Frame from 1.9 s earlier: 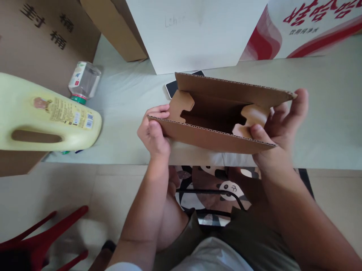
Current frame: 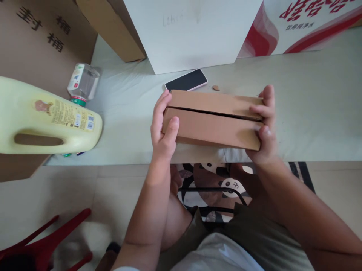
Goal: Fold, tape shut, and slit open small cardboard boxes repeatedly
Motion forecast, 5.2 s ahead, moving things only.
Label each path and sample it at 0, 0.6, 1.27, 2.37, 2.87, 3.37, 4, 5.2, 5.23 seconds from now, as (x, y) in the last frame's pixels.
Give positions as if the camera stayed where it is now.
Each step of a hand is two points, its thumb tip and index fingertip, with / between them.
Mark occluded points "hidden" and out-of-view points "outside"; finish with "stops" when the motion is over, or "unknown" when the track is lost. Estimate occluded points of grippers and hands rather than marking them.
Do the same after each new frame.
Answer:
small brown cardboard box with tape: (214, 120) (216, 120) (216, 118) (197, 96) (215, 89) (224, 99) (205, 140) (205, 115) (205, 115)
left hand: (178, 122)/(173, 97) (178, 115)/(182, 108) (175, 116)/(186, 111) (142, 109)/(153, 110) unknown
right hand: (261, 130)/(246, 110) (261, 127)/(243, 111) (260, 126)/(241, 115) (247, 134)/(244, 95) (245, 141)/(276, 87) (262, 125)/(257, 86) (231, 154)/(220, 135) (250, 128)/(254, 91) (248, 129)/(253, 92)

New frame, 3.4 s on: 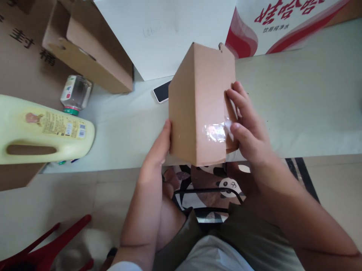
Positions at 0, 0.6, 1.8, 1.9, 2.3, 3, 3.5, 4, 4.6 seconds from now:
small brown cardboard box with tape: (201, 104) (183, 144) (182, 119) (183, 119) (183, 121) (183, 124) (190, 124) (199, 128) (199, 130)
white utility knife: (239, 121) (239, 121) (239, 121) (239, 121) (239, 121) (238, 121) (247, 116) (277, 107) (277, 124)
right hand: (228, 127)/(224, 91) (206, 156)/(196, 138) (224, 130)/(227, 95) (223, 130)/(227, 95) (233, 123)/(224, 95) (239, 113)/(231, 110) (247, 114)/(243, 107) (308, 102)/(295, 106) (256, 127)/(266, 123)

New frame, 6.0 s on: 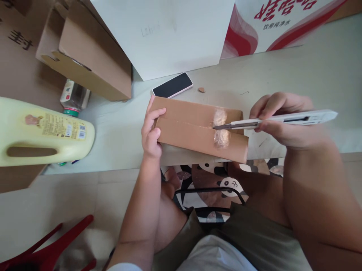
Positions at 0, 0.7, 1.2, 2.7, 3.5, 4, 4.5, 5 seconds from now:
small brown cardboard box with tape: (199, 129) (201, 130) (200, 130) (184, 145) (171, 143) (160, 141) (207, 108) (194, 105)
white utility knife: (277, 120) (283, 121) (270, 124) (252, 115) stops
left hand: (159, 132)/(165, 112) (160, 131)/(167, 112) (160, 130)/(167, 111) (136, 115)/(139, 114) unknown
right hand: (252, 125)/(264, 125) (260, 125)/(270, 125) (251, 129)/(263, 127) (231, 127)/(245, 107) (229, 121)/(227, 117) (224, 149)/(199, 137) (214, 148)/(215, 123) (208, 136)/(220, 123)

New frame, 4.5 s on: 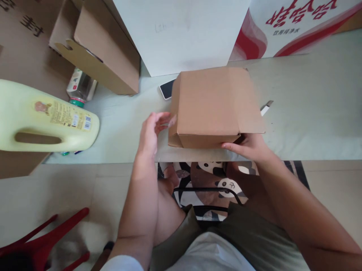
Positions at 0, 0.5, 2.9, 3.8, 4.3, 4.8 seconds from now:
small brown cardboard box with tape: (215, 107) (202, 103) (213, 141) (322, 86) outside outside
left hand: (150, 109)/(165, 116) (166, 115)/(162, 110) (178, 120)/(183, 122) (166, 115)/(174, 110) (178, 116)/(183, 116) (159, 114)/(164, 115)
right hand: (220, 146)/(221, 123) (213, 135)/(226, 124) (244, 120)/(241, 122) (345, 133)/(360, 146) unknown

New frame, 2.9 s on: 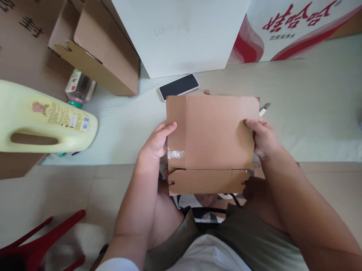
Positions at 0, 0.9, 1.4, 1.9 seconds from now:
small brown cardboard box with tape: (211, 143) (316, 90) outside outside
left hand: (177, 122)/(182, 123) (164, 117)/(173, 112) (176, 118)/(181, 117) (157, 116)/(162, 116)
right hand: (241, 122)/(239, 124) (339, 136)/(353, 148) unknown

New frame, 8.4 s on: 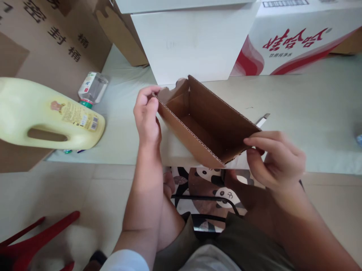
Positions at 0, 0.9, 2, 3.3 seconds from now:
small brown cardboard box with notched flaps: (206, 124) (207, 128) (209, 127) (219, 130)
left hand: (152, 98)/(159, 90) (176, 119)/(170, 98) (169, 115)/(179, 108) (200, 136)/(194, 141)
right hand: (249, 147)/(241, 145) (245, 139)/(235, 129) (252, 139)/(250, 117) (235, 138)/(227, 117)

